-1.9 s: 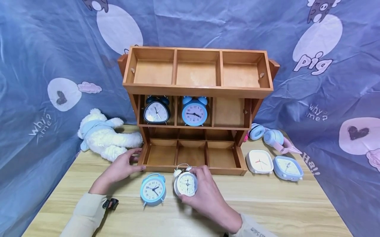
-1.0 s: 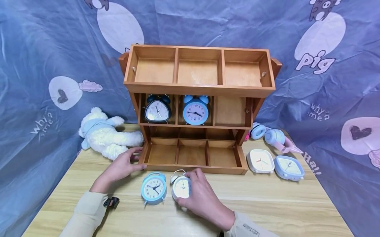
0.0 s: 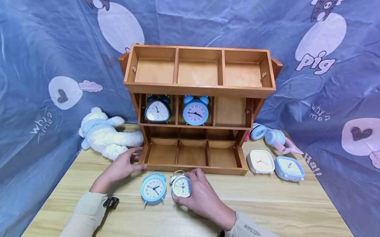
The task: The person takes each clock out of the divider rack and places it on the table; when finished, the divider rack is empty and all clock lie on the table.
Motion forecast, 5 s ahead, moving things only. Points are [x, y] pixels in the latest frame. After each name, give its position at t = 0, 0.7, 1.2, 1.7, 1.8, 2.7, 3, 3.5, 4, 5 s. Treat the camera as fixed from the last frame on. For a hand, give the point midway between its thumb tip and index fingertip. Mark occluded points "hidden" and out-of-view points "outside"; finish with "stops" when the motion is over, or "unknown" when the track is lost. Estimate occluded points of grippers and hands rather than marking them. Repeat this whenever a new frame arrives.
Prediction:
blue twin-bell alarm clock: [196, 112] [196, 112] [196, 112] [196, 112] [196, 112] [195, 112] [195, 112] [195, 112] [196, 113] [200, 135]
right hand: [183, 189] [191, 165] [200, 134] [199, 119] [199, 116] [193, 109] [193, 108] [193, 107] [195, 110] [198, 134]

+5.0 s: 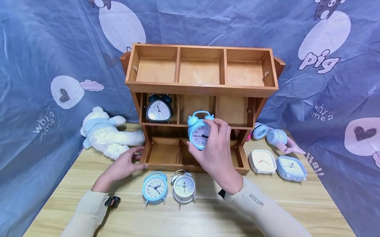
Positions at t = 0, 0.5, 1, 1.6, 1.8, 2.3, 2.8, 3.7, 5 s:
blue twin-bell alarm clock: [201, 134] [204, 151] [208, 170] [211, 182] [211, 185] [211, 190] [211, 190] [210, 191] [209, 195]
right hand: [200, 133] [203, 150] [208, 170] [210, 183] [211, 186] [210, 189] [209, 190] [208, 191] [180, 142]

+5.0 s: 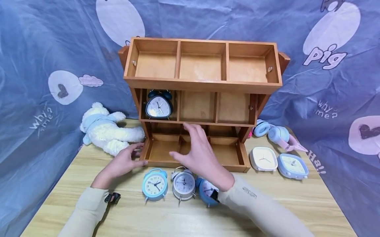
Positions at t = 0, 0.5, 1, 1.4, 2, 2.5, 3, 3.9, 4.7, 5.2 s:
dark teal triangular alarm clock: [159, 107] [159, 107] [158, 106] [157, 106] [158, 106] [155, 106] [155, 109] [173, 126] [206, 147] [231, 168]
right hand: [180, 139] [163, 111] [157, 104] [155, 104] [155, 104] [153, 104] [153, 107] [172, 126] [206, 148] [232, 170]

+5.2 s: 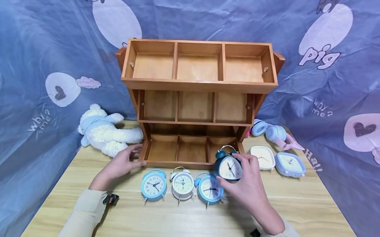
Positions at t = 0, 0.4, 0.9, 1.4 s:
dark teal triangular alarm clock: [229, 167] [238, 181] [240, 187] [240, 187]
right hand: [230, 169] [239, 183] [242, 189] [240, 188]

